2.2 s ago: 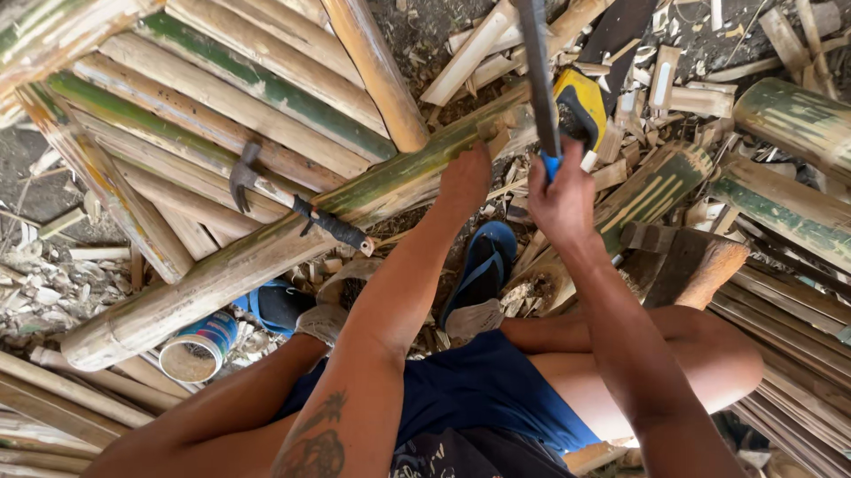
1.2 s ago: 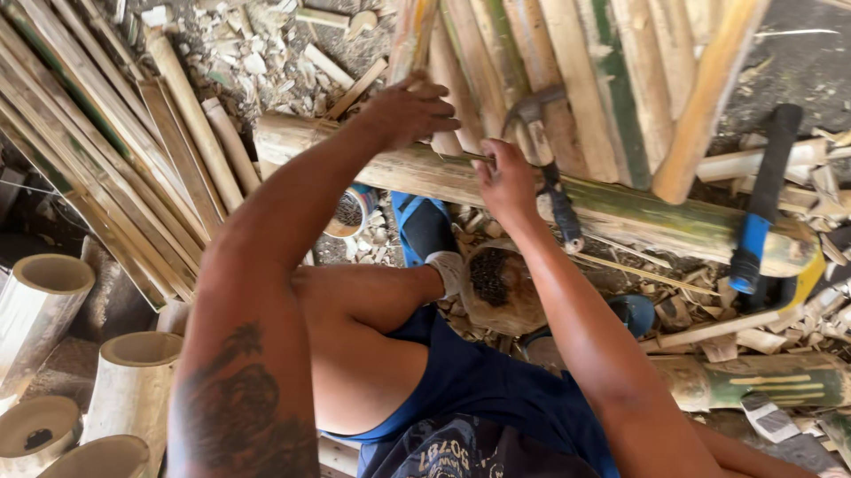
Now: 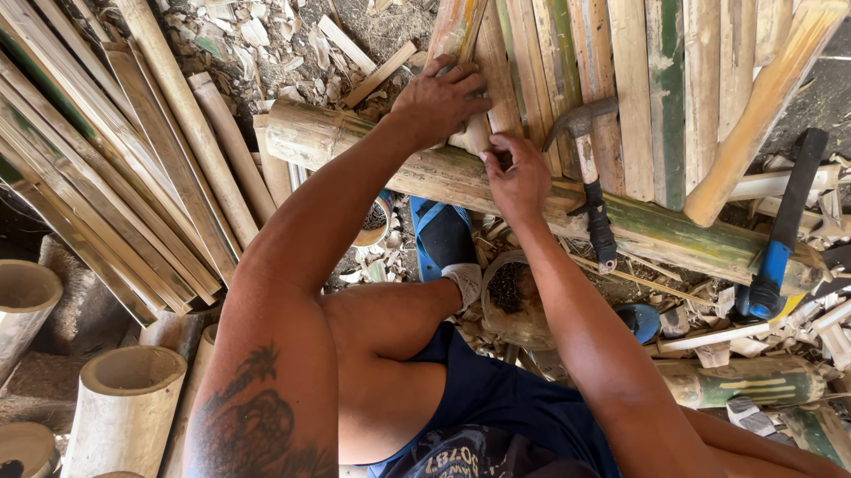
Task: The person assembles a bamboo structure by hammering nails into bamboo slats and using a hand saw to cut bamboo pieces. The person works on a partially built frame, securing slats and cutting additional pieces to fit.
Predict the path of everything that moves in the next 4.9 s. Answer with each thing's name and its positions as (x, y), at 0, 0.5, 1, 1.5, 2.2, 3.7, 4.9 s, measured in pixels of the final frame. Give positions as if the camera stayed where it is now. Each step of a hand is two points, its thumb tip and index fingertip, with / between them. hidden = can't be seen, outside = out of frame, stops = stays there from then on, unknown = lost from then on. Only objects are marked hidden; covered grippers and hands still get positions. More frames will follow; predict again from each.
claw hammer with wrapped handle: (590, 182) (576, 184) (542, 211) (567, 210) (585, 213) (569, 187) (528, 217)
left hand: (466, 127)/(490, 105) (377, 224)/(375, 199) (362, 234)/(363, 227) (477, 143)/(482, 138) (498, 121)/(512, 100) (468, 151)/(497, 124) (443, 175)/(440, 161)
right hand: (486, 156)/(496, 139) (562, 199)/(577, 184) (530, 219)/(541, 209) (562, 209)/(560, 212) (576, 205)/(572, 216) (552, 214)/(562, 155) (521, 225)/(524, 172)

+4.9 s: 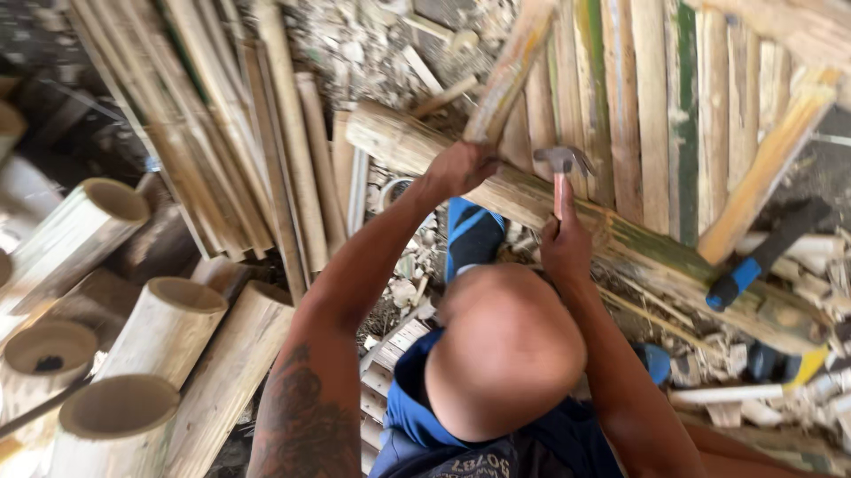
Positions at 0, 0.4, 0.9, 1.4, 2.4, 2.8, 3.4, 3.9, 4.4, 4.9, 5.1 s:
claw hammer with wrapped handle: (562, 212) (552, 210) (559, 217) (561, 219) (559, 183) (544, 156) (557, 165) (595, 148) stops
left hand: (493, 171)/(493, 160) (415, 207)/(414, 208) (421, 205)/(423, 197) (523, 101)/(520, 93) (528, 137)/(519, 69) (531, 136)/(505, 64) (530, 137)/(503, 65) (543, 114)/(513, 64) (533, 110)/(516, 59) (388, 198)/(380, 181) (360, 234)/(348, 215)
right hand: (554, 220)/(567, 172) (542, 229)/(557, 187) (555, 225)/(572, 187) (555, 219)/(576, 181) (551, 164)/(587, 132) (546, 149)/(578, 113) (547, 157)/(567, 118) (764, 196)/(817, 195) (724, 204)/(776, 193) (517, 197)/(514, 170) (477, 218)/(472, 189)

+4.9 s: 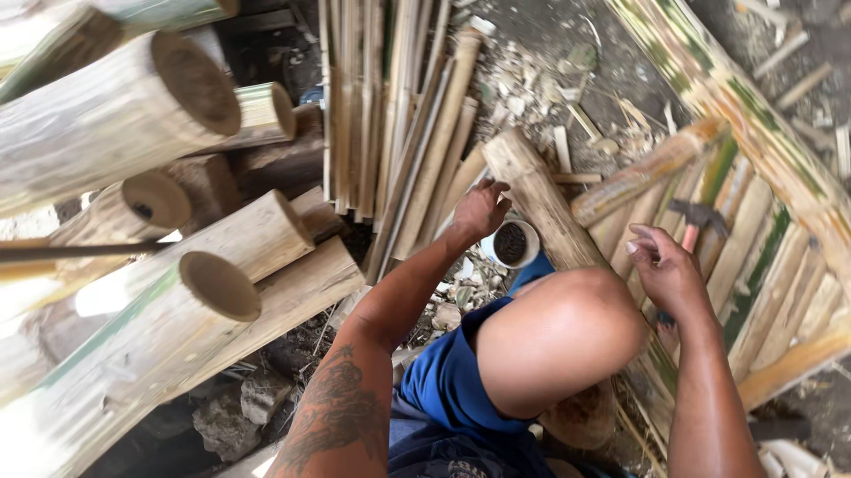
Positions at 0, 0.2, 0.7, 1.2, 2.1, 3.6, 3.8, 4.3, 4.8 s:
machete with blue handle: (817, 438) (817, 438) (817, 438) (817, 438) (817, 438) (817, 438) (817, 438) (817, 438) (795, 465)
long pale bamboo slat: hidden hidden (407, 243) (496, 33) (825, 261) (827, 227) (827, 222) (820, 221) (844, 254)
left hand: (509, 202)/(507, 187) (466, 220)/(462, 201) (411, 234)/(410, 198) (481, 111)/(465, 64) (706, 211)/(757, 192) (815, 245)/outside (819, 242)/outside (811, 244)/outside (838, 278)/outside
right hand: (630, 248)/(636, 226) (594, 245)/(598, 222) (571, 275)/(567, 244) (652, 302)/(661, 285) (818, 387)/(826, 385) outside outside (845, 323)/outside (761, 448)/outside

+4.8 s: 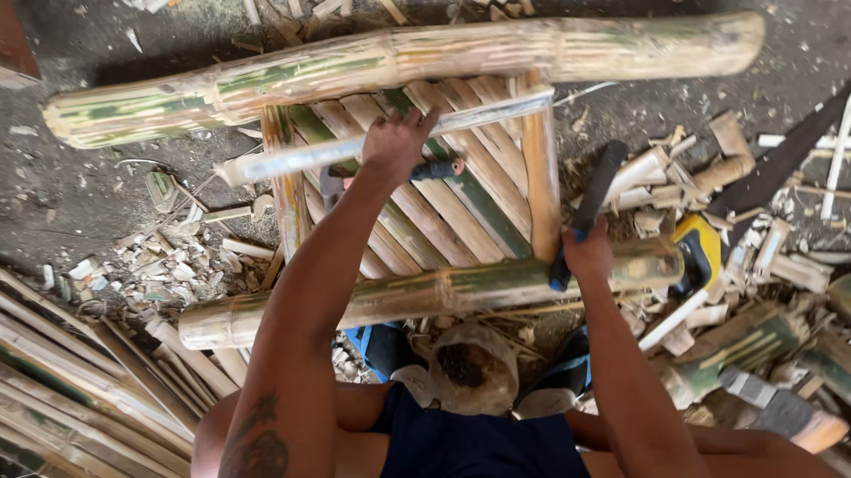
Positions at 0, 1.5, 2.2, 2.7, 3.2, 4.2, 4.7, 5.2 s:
machete with blue handle: (588, 212) (662, 280) (678, 275) (676, 277) (672, 266) (669, 261) stops
long pale bamboo slat: (388, 137) (521, 332) (514, 222) (525, 235) (543, 231) (561, 208) (564, 203) (560, 220)
left hand: (410, 148)/(434, 105) (621, 311)/(628, 312) (663, 301)/(653, 288) (664, 303)/(649, 293) (669, 302)/(652, 286) (681, 295)/(660, 276) (672, 287)/(645, 256) (674, 293)/(654, 272)
right hand: (567, 232)/(604, 213) (661, 339)/(670, 336) (661, 336)/(670, 329) (664, 327)/(674, 321) (659, 317)/(671, 309) (656, 315)/(665, 310) (653, 318)/(664, 306) (651, 306)/(660, 300)

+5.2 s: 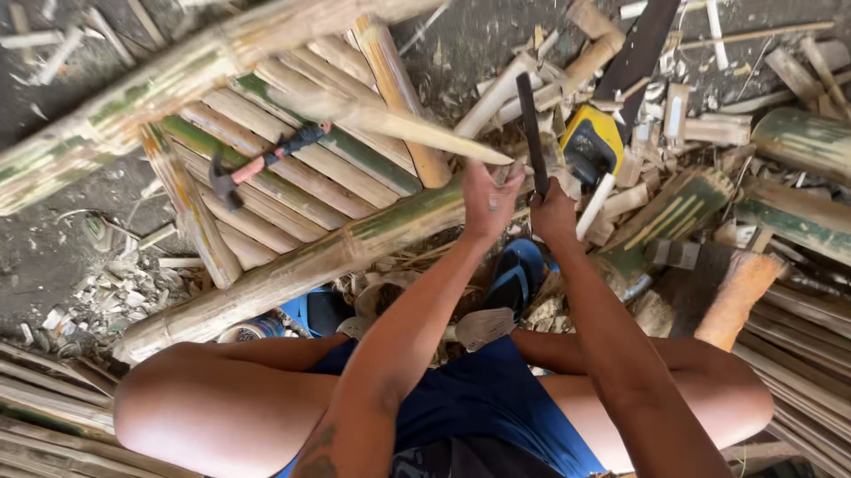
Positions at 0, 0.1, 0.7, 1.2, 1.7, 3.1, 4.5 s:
machete with blue handle: (535, 146) (532, 141) (504, 153) (384, 139) (393, 137) (395, 138) (404, 144)
long pale bamboo slat: (386, 119) (360, 115) (263, 152) (216, 100) (201, 96) (205, 92) (232, 131)
left hand: (514, 157)/(490, 144) (506, 151)/(485, 143) (354, 146)/(334, 133) (244, 84)/(243, 85) (236, 100)/(240, 66) (264, 91)/(263, 53) (280, 136)/(262, 106)
right hand: (537, 189)/(545, 181) (535, 192)/(544, 185) (496, 190)/(503, 188) (377, 167)/(381, 166) (385, 168)/(389, 168) (385, 168)/(389, 164) (390, 162)/(397, 158)

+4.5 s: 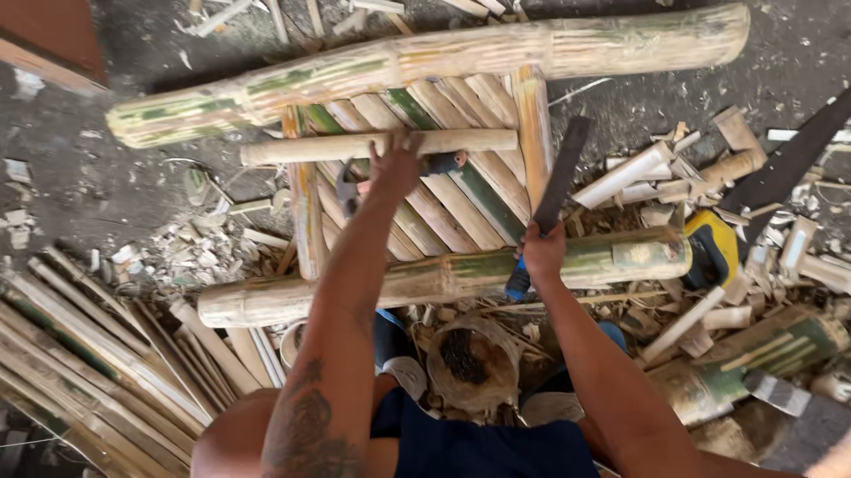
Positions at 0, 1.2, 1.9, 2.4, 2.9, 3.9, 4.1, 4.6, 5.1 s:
machete with blue handle: (551, 206) (723, 262) (672, 260) (665, 254) (668, 253) (712, 264) (697, 247) (700, 254) (680, 242)
long pale bamboo slat: (380, 146) (570, 395) (569, 401) (553, 394) (542, 389) (569, 396) (569, 397) (549, 393) (533, 389)
left hand: (423, 162)/(415, 130) (641, 287)/(626, 310) (648, 296)/(630, 315) (640, 293)/(617, 309) (639, 300)/(614, 309) (638, 287)/(628, 315) (637, 288)/(631, 315) (632, 293)/(621, 310) (621, 296)/(616, 308)
right hand: (531, 219)/(537, 217) (670, 320)/(699, 307) (653, 305)/(669, 302) (651, 300)/(664, 298) (652, 302)/(665, 301) (664, 314)/(683, 307) (658, 307)/(671, 305) (666, 311)/(678, 308) (658, 307)/(668, 304)

